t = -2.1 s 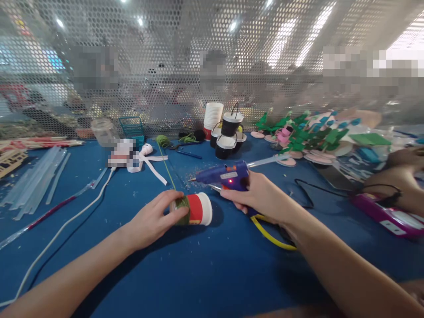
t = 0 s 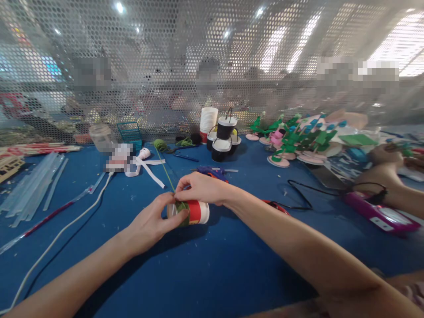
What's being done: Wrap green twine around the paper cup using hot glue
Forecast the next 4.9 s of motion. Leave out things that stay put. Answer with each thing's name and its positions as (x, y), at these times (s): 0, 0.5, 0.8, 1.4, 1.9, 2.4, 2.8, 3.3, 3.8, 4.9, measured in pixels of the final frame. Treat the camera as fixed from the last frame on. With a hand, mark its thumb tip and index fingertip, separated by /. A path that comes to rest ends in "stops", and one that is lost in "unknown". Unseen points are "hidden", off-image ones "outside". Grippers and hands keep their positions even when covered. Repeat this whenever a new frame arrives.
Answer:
red and white paper cup wrapped in green twine: (190, 212) (191, 209) (194, 214) (198, 216) (197, 217) (197, 216) (193, 211) (190, 208) stops
left hand: (175, 215)/(182, 208) (181, 222)/(183, 200) (185, 227)/(185, 204) (177, 222)/(188, 213) (174, 222)/(189, 218) (174, 219)/(187, 215) (184, 226)/(184, 206) (183, 218)/(180, 193) (187, 221)/(180, 199) (185, 219)/(182, 200)
right hand: (176, 197)/(177, 199) (184, 181)/(183, 175) (184, 181)/(184, 179) (183, 192)/(181, 190) (182, 195)/(180, 195) (181, 195)/(179, 196) (183, 190)/(181, 190) (184, 187)/(179, 187) (183, 189)/(178, 190) (196, 179)/(187, 174)

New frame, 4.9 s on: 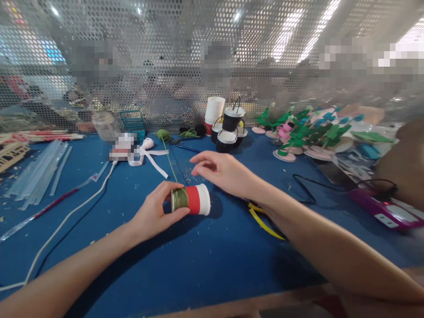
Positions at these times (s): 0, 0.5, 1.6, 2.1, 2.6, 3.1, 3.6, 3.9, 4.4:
blue hot glue gun: hidden (218, 165) (226, 188) (228, 193) (229, 200) (230, 194) (230, 197) (231, 193) (231, 192)
left hand: (187, 208)/(184, 190) (186, 210)/(183, 191) (184, 212)/(180, 189) (185, 213)/(180, 189) (185, 213)/(180, 189) (186, 215)/(183, 191) stops
right hand: (200, 169)/(190, 163) (219, 176)/(227, 176) (219, 199)/(227, 207) (227, 200)/(221, 206) (227, 206)/(229, 210) (234, 202)/(222, 207) (235, 202)/(224, 209) (244, 201)/(223, 208) (239, 200)/(224, 205)

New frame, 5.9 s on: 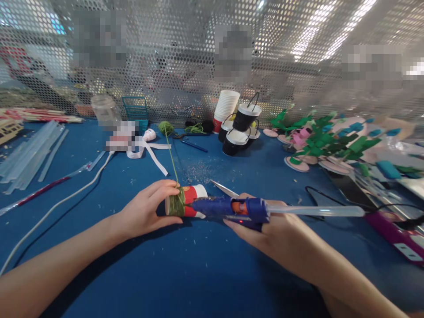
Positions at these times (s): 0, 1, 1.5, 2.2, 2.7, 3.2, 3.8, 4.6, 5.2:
red and white paper cup wrapped in green twine: (187, 201) (190, 205) (191, 208) (188, 208) (191, 212) (192, 211) (198, 217) (198, 214) (194, 203)
blue hot glue gun: (235, 209) (238, 198) (232, 194) (219, 161) (225, 168) stops
left hand: (180, 219)/(180, 194) (181, 222)/(183, 203) (180, 221)/(185, 204) (180, 223)/(182, 204) (182, 226)/(186, 207) (187, 229)/(184, 197) (189, 237)/(190, 208) (180, 223)/(190, 217) (188, 220)/(182, 183)
right hand: (236, 213)/(224, 219) (245, 209)/(223, 211) (224, 205)/(230, 215) (219, 164)/(226, 175) (172, 180)/(175, 189) (192, 160)/(198, 170) (185, 171)/(191, 181) (182, 184)/(192, 192) (189, 176)/(195, 184)

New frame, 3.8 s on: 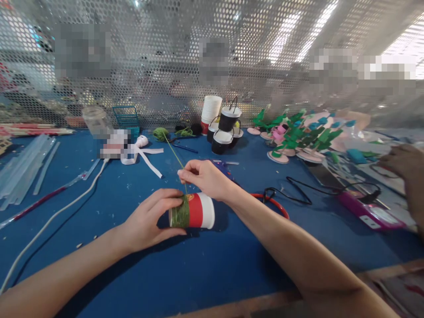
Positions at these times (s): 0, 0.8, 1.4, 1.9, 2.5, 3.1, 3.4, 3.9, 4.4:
red and white paper cup wrapped in green twine: (192, 211) (192, 209) (189, 201) (186, 204) (182, 205) (181, 209) (181, 215) (180, 214) (183, 218)
ball of green twine: (161, 134) (161, 134) (161, 134) (161, 134) (161, 134) (161, 134) (161, 134) (133, 127) (130, 132)
left hand: (185, 230)/(184, 204) (177, 219)/(185, 212) (183, 216)/(176, 184) (181, 208)/(178, 193) (182, 206)/(173, 194) (181, 214)/(174, 198) (179, 220)/(173, 201) (177, 218)/(173, 200) (179, 223)/(175, 203)
right hand: (177, 172)/(184, 181) (176, 185)/(186, 191) (182, 177)/(188, 183) (176, 182)/(184, 189) (172, 186)/(178, 191) (165, 140)/(162, 135) (150, 114)/(151, 116) (164, 77)/(166, 72) (152, 118)/(153, 121)

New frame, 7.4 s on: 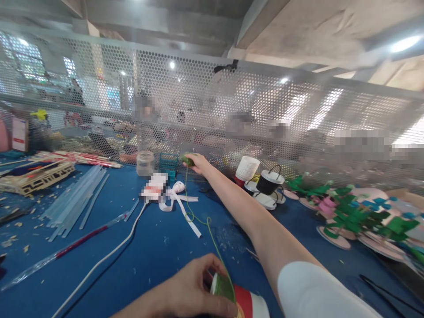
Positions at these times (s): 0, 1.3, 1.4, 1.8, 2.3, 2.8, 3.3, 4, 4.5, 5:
red and white paper cup wrapped in green twine: (240, 302) (240, 300) (241, 301) (240, 302) (241, 311) stops
ball of green twine: (188, 161) (178, 177) (178, 177) (179, 174) (201, 151) (210, 150) (241, 135) (255, 116) (167, 190) (155, 192)
left hand: outside/(226, 284) outside/(226, 281) (238, 316)/(227, 280) (238, 317)/(226, 281) (239, 316)/(227, 281) (242, 308)/(227, 279) (240, 308)/(226, 280) (239, 307)/(227, 279) (240, 308)/(226, 278) (240, 311)/(227, 278)
right hand: (186, 155)/(186, 155) (182, 180)/(183, 177) (183, 179)/(184, 176) (176, 175)/(177, 171) (201, 148)/(199, 144) (212, 146)/(210, 145) (242, 130)/(231, 131) (258, 106)/(247, 109) (185, 166)/(184, 163) (197, 198)/(199, 197)

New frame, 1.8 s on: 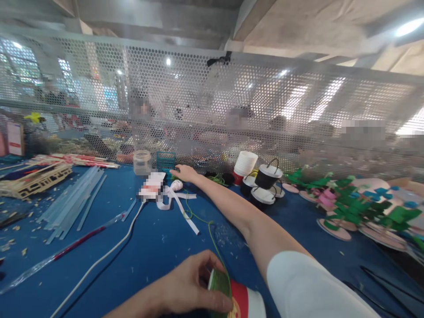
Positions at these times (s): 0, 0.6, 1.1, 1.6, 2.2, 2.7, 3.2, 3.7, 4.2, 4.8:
red and white paper cup wrapped in green twine: (237, 298) (237, 306) (235, 306) (236, 307) (237, 306) (237, 307) (238, 307) (237, 307) (235, 305) (237, 297)
ball of green twine: (176, 172) (196, 148) (205, 146) (235, 130) (248, 109) (164, 189) (152, 191) (150, 197) (160, 226) (158, 224)
left hand: (234, 313)/(222, 277) (235, 312)/(224, 277) (238, 304)/(223, 275) (236, 304)/(223, 276) (235, 303)/(224, 275) (236, 304)/(223, 274) (235, 306)/(224, 274) (234, 307)/(223, 275) (233, 305)/(223, 275) (232, 309)/(222, 274)
right hand: (174, 173)/(175, 169) (197, 145)/(195, 141) (208, 143)/(206, 141) (237, 125)/(226, 126) (253, 99)/(242, 103) (181, 163)/(181, 161) (195, 195)/(197, 194) (217, 190)/(213, 193) (264, 153)/(262, 155) (218, 166)/(220, 162)

